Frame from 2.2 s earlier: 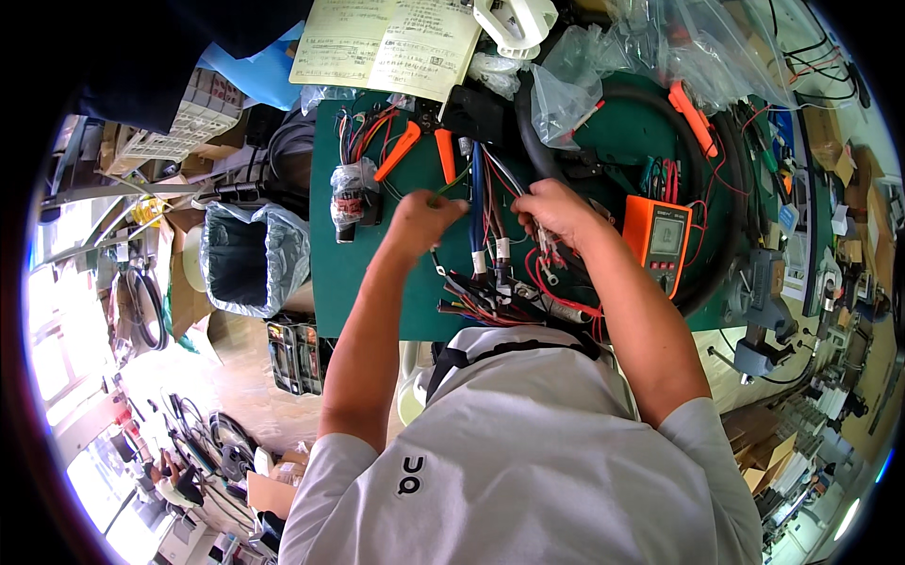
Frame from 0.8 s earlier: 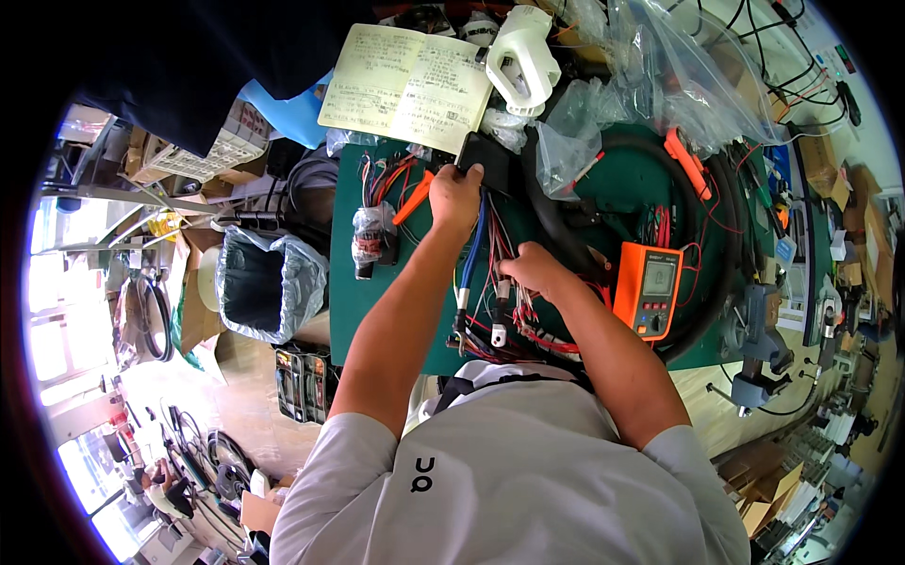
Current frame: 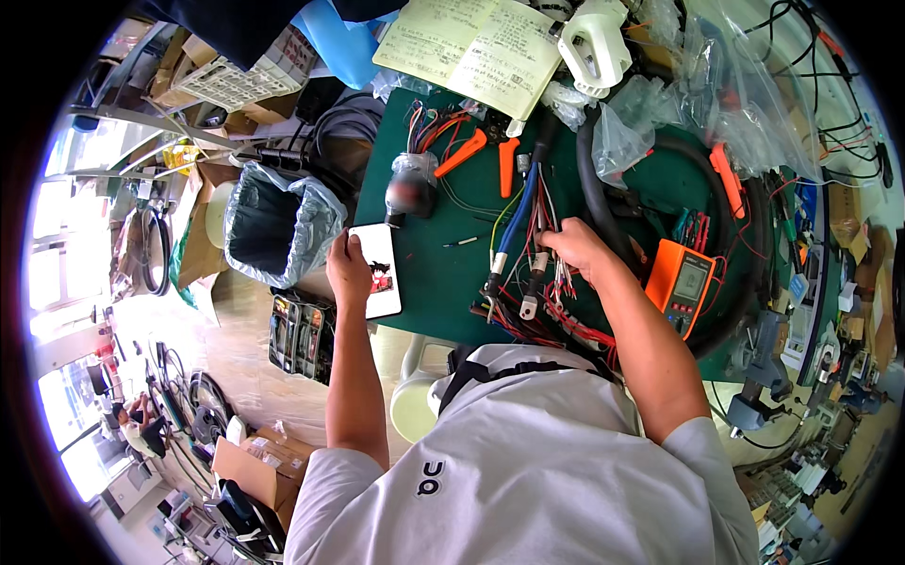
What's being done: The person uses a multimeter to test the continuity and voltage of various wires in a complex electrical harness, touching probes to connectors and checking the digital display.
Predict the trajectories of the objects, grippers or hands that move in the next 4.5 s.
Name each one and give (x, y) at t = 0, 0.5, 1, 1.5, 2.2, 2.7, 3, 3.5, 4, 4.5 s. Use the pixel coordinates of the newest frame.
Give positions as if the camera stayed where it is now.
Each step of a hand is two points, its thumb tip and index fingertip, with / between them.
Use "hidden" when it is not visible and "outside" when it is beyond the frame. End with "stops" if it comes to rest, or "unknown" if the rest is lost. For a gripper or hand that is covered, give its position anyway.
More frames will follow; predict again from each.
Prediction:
multicolored wire harness: (529, 212) (537, 204) (538, 202) (538, 203) (541, 216) (548, 210) (545, 211) (564, 211) stops
left hand: (352, 237)/(348, 233) (529, 238)/(522, 226) (555, 244)/(546, 242) (516, 226)/(513, 224) (519, 239)/(528, 236) (565, 286)/(551, 265) (522, 236)/(507, 225) (545, 240)/(530, 237) (518, 205)/(524, 217) (527, 216)/(529, 224)
right hand: (543, 240)/(550, 244) (550, 233)/(558, 239) (556, 225)/(564, 237) (571, 209)/(569, 222) (575, 245)/(581, 254) (541, 240)/(550, 254) (547, 248)/(556, 258) (579, 241)/(578, 255) (593, 238)/(592, 251) (594, 234)/(592, 250)

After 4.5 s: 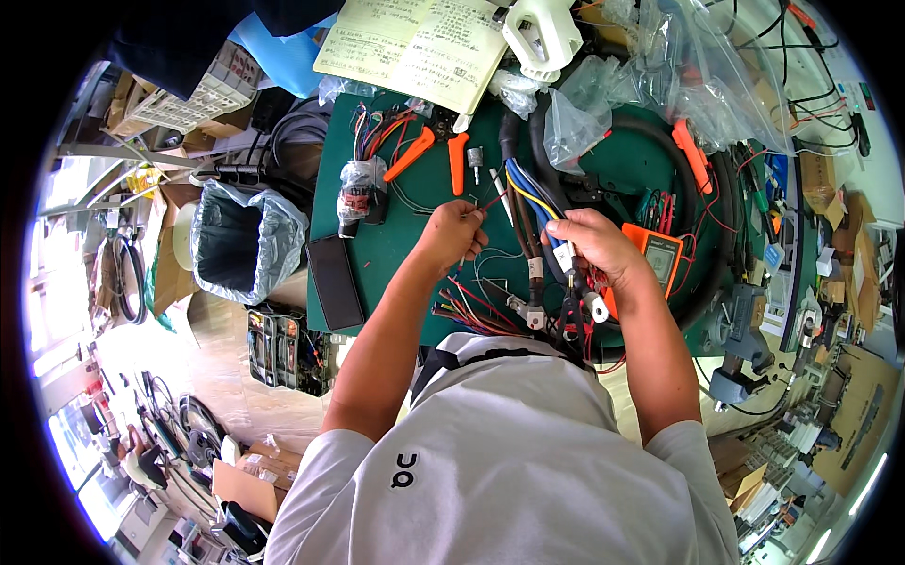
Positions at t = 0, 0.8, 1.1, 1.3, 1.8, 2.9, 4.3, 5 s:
multicolored wire harness: (523, 202) (512, 214) (510, 214) (516, 218) (526, 234) (545, 261) (512, 214) (510, 218)
red alligator clip test lead: (571, 325) (571, 325) (571, 325) (571, 325) (571, 325) (624, 348) (536, 322) (502, 269)
left hand: (480, 211)/(484, 218) (449, 192)/(443, 195) (444, 206)/(432, 182) (473, 242)/(463, 218) (545, 304)/(537, 306) (562, 368)/(562, 360) (449, 259)/(438, 257) (461, 239)/(464, 247)
right hand: (550, 225)/(550, 241) (551, 234)/(559, 248) (536, 243)/(543, 253) (534, 249)/(540, 261) (569, 224)/(567, 225) (634, 365)/(637, 349) (543, 348)/(546, 311) (510, 282)/(521, 295)

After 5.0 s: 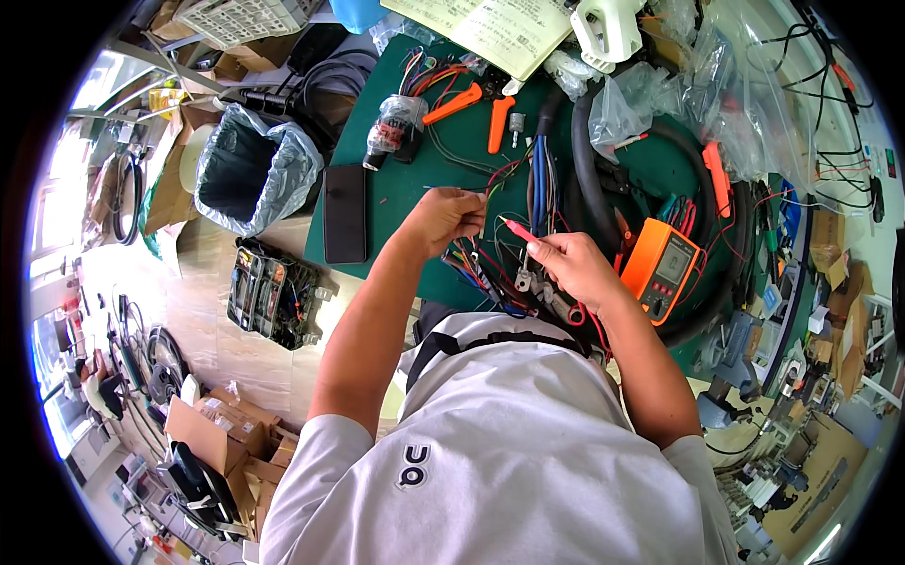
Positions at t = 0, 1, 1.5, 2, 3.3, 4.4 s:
red alligator clip test lead: (523, 233) (512, 233) (506, 247) (493, 244) (501, 237) (501, 237)
left hand: (487, 196)/(487, 206) (506, 197)/(494, 210) (440, 201)/(440, 214) (443, 259)/(442, 246) (523, 311)/(527, 300) (518, 338)/(512, 329)
right hand: (530, 246)/(536, 265) (521, 243)/(528, 263) (563, 276)/(574, 269) (509, 283)/(503, 267) (564, 329)/(566, 325) (558, 332)/(562, 317)

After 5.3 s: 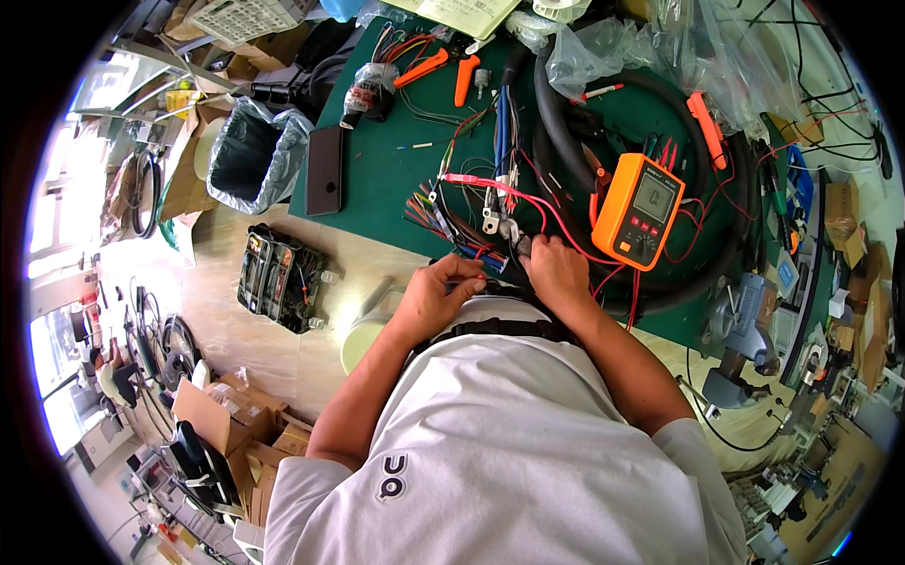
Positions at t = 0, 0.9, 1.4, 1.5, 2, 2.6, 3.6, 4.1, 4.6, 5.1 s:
silver utility knife: (520, 243) (721, 337) (703, 297) (705, 303) (649, 322) (674, 312) (685, 150) stops
left hand: (480, 284)/(475, 276) (474, 255)/(472, 254) (484, 277)/(485, 266) (485, 280)/(485, 268) (486, 273)/(483, 266) (488, 266)/(484, 263) (466, 271)/(467, 262) (467, 277)/(468, 270) (461, 282)/(464, 273) (461, 267)/(466, 262)
right hand: (524, 257)/(538, 250) (724, 373)/(682, 334) (747, 294)/(694, 258) (755, 294)/(697, 252) (676, 303)/(627, 279) (711, 279)/(665, 285) (742, 192)/(755, 178) (524, 238)/(516, 230) (446, 231)/(469, 227) (450, 227)/(476, 233)

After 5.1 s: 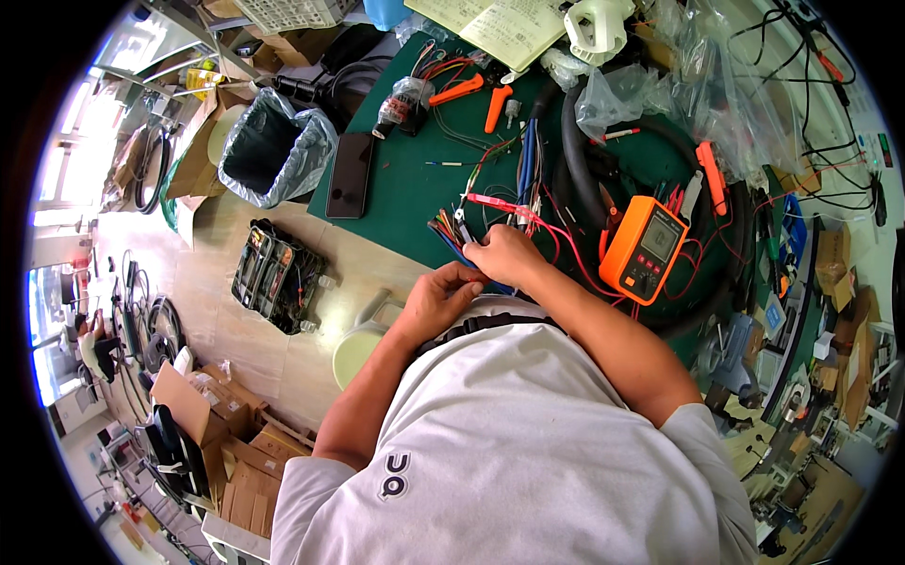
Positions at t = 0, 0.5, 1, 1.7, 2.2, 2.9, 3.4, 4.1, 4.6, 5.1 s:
multicolored wire harness: (527, 167) (528, 164) (530, 167) (527, 146) (528, 163) (527, 165) (528, 166) stops
black alligator clip test lead: (465, 234) (468, 226) (453, 231) (453, 231) (458, 233) (499, 210) (557, 184) (540, 262) (527, 257) (527, 257)
left hand: (478, 286)/(482, 281) (490, 288)/(493, 283) (493, 297)/(497, 290) (480, 288)/(484, 282) (482, 288)/(484, 283) (486, 274)/(492, 271) (495, 268)/(496, 262) (505, 260)/(509, 253) (499, 264)/(502, 258) (498, 260)/(499, 254)
right hand: (469, 247)/(491, 256) (473, 230)/(479, 251) (527, 260)/(532, 241) (481, 189)/(494, 182) (461, 247)/(485, 254) (498, 238)/(499, 224) (547, 217)/(549, 198) (562, 282)/(564, 261) (592, 277)/(598, 258) (617, 305)/(644, 277)

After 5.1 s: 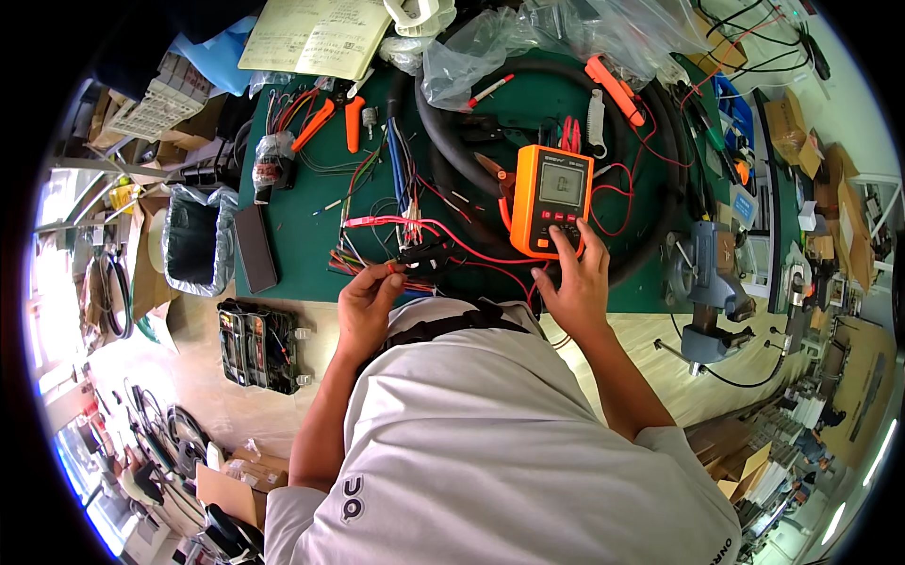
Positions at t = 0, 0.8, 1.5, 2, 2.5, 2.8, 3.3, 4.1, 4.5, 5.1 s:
multicolored wire harness: (400, 172) (401, 172) (400, 170) (395, 153) (400, 157) (394, 161) stops
red alligator clip test lead: (366, 222) (366, 222) (366, 222) (360, 221) (357, 212) (373, 210) (379, 211) (427, 187) (395, 171) (380, 176)
small blue and white contact pin: (327, 208) (327, 208) (327, 208) (327, 208) (327, 208) (327, 208) (334, 190) (322, 187) (346, 175) (356, 177)
left hand: (398, 277)/(401, 269) (392, 278)/(395, 271) (396, 284)/(399, 279) (406, 301)/(406, 287) (398, 300)/(400, 289) (319, 243)/(327, 241) (324, 189)/(331, 191) (318, 185)/(320, 182) (344, 180)/(334, 156) (368, 187)/(331, 143)
right hand: (545, 270)/(559, 231) (534, 282)/(529, 273) (471, 267)/(466, 253) (368, 223)/(378, 206) (354, 218)/(378, 225) (374, 197)/(390, 226) (382, 203)/(408, 231) (427, 200)/(456, 202) (407, 187)/(419, 165) (389, 190)/(403, 169)

